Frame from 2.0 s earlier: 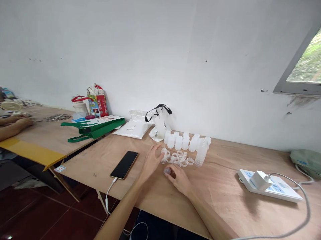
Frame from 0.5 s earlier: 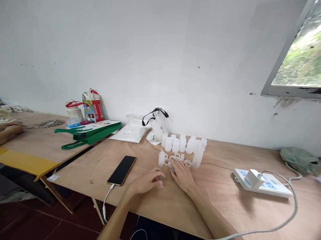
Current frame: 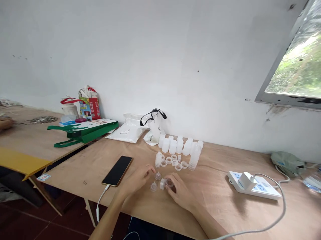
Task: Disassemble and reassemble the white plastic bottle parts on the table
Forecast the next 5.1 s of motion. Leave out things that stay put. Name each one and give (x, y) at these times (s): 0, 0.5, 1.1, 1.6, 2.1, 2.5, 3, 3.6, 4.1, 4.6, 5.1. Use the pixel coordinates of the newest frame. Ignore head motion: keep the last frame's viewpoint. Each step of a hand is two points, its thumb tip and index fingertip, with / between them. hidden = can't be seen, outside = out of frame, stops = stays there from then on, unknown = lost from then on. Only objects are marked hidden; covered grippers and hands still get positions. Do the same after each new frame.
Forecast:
clear dome cap: hidden (197, 147) (187, 174) (190, 174) (194, 194) stops
clear dome cap: hidden (196, 150) (185, 176) (189, 176) (192, 178) stops
white plastic bottle body: (200, 145) (200, 145) (200, 145) (200, 145) (200, 145) (200, 145) (201, 148) (184, 173) (179, 185) (179, 181) (179, 181)
white plastic bottle body: (194, 147) (194, 147) (194, 147) (194, 147) (194, 147) (194, 147) (191, 152) (187, 160) (182, 172) (183, 168) (183, 168)
left hand: (151, 174)/(156, 176) (159, 199)/(173, 189) (174, 204)/(182, 203) (183, 201)/(182, 201) (183, 200)/(182, 202) (183, 201)/(182, 202) (183, 201)/(181, 201) (189, 218)/(180, 219) (189, 215)/(181, 218) (189, 214)/(181, 217) (189, 211)/(183, 213)
right hand: (170, 185)/(165, 182) (192, 150)/(199, 141) (186, 175)/(189, 164) (187, 177)/(189, 170) (192, 198)/(193, 188) (205, 154)/(203, 148) (204, 142)/(207, 138) (201, 168)/(199, 173) (192, 178)/(186, 184) (196, 174)/(190, 174) (195, 195)/(191, 187)

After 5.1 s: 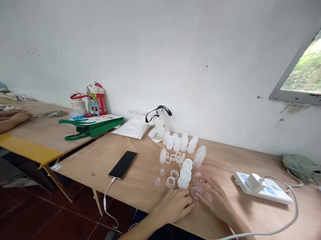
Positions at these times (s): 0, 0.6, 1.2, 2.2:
clear silicone nipple: (158, 181) (160, 187) (160, 181) (170, 181)
left hand: (192, 207)/(186, 210) (166, 193)/(162, 194) (160, 186)/(159, 181) (164, 190)/(170, 180)
right hand: (199, 192)/(195, 185) (179, 198)/(176, 202) (174, 190)/(171, 183) (176, 188)/(176, 190)

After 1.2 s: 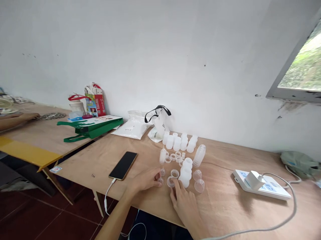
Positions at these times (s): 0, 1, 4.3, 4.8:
clear silicone nipple: (160, 181) (171, 181) hidden (184, 187)
white screw ring: (171, 182) (172, 182) (187, 186) (184, 187)
left hand: (160, 186)/(159, 181) (164, 189)/(170, 180) (184, 188)/(184, 189) (186, 187)/(185, 188)
right hand: (175, 189)/(171, 182) (176, 187)/(176, 189) (183, 182)/(188, 187) (182, 182)/(188, 186)

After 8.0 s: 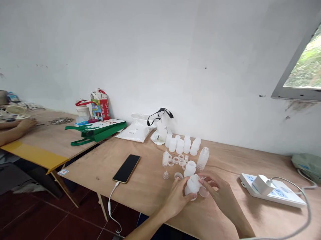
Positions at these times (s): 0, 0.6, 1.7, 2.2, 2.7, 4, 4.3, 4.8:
clear silicone nipple: (195, 179) (201, 179) (202, 185) (202, 183) (203, 181) (204, 175) (204, 181) (197, 176)
white plastic bottle body: (191, 189) (181, 181) (178, 181) (178, 181) (179, 178) (179, 177) (179, 177) (180, 182)
left hand: (196, 197)/(193, 178) (188, 188)/(184, 172) (185, 187)/(179, 176) (186, 188)/(181, 177) (185, 180)/(179, 176) (185, 183)/(179, 172) (185, 181)/(178, 175) (188, 193)/(182, 179)
right hand: (200, 179)/(197, 177) (200, 185)/(196, 174) (194, 189)/(191, 177) (194, 185)/(190, 178) (195, 186)/(193, 177) (194, 181)/(193, 182) (195, 186)/(195, 174) (193, 183)/(192, 172)

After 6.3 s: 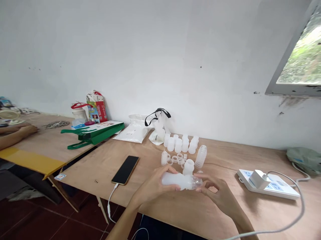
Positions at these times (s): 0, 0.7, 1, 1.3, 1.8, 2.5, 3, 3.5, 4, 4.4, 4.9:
clear silicone nipple: (197, 182) (205, 179) (192, 178) (187, 175) hidden hidden hidden hidden hidden hidden hidden
white screw ring: (192, 182) (198, 180) (192, 183) (187, 179) (191, 182) (233, 175) (235, 173) stops
clear dome cap: (197, 183) (205, 179) (192, 179) (187, 175) (192, 179) (235, 172) (237, 170) stops
white plastic bottle body: (176, 181) (183, 182) (193, 195) (186, 189) (188, 188) (228, 182) (230, 179) stops
left hand: (181, 190)/(176, 177) (193, 190)/(186, 179) (203, 209)/(198, 180) (192, 198)/(192, 180) (193, 201)/(192, 188) (195, 207)/(195, 196) (195, 207)/(194, 196) (190, 203)/(197, 190) (191, 205)/(196, 192) (191, 205)/(196, 193) (178, 196)/(176, 200)
right hand: (196, 187)/(193, 177) (203, 183)/(198, 175) (194, 184)/(189, 176) (186, 187)/(184, 174) (188, 191)/(186, 181) (229, 178)/(234, 178) (235, 168)/(241, 172) (181, 187)/(179, 191) (182, 186)/(179, 189) (182, 186)/(179, 190) (179, 189)/(177, 194)

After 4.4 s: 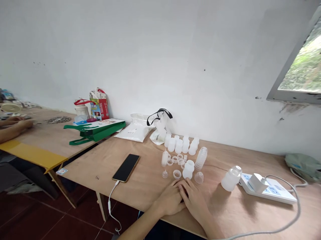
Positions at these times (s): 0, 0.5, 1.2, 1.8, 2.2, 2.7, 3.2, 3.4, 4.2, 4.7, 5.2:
clear silicone nipple: (165, 174) (165, 174) (167, 175) (178, 183) (182, 179) (183, 181) (181, 184) (182, 182) (185, 184) (187, 186) (185, 183)
white screw ring: (177, 174) (177, 174) (177, 174) (177, 173) (178, 173) (177, 175) (179, 179) (182, 180) (185, 184) (188, 187) (185, 184)
left hand: (190, 205)/(195, 193) (178, 195)/(175, 199) (168, 181)/(170, 177) (182, 188)/(183, 175) (177, 169)/(180, 168) (178, 181)/(178, 178) (180, 187)/(182, 173) (182, 187)/(186, 175) (179, 192)/(199, 194) (185, 189)/(194, 185) (186, 179)/(188, 181)
right hand: (181, 186)/(178, 189) (178, 189)/(177, 194) (178, 191)/(176, 194) (181, 189)/(175, 176) (186, 183)/(181, 172) (186, 183)/(183, 182) (183, 183)/(182, 186) (185, 181)/(184, 180) (188, 188)/(190, 189) (185, 182)/(185, 181) (185, 180)/(187, 183)

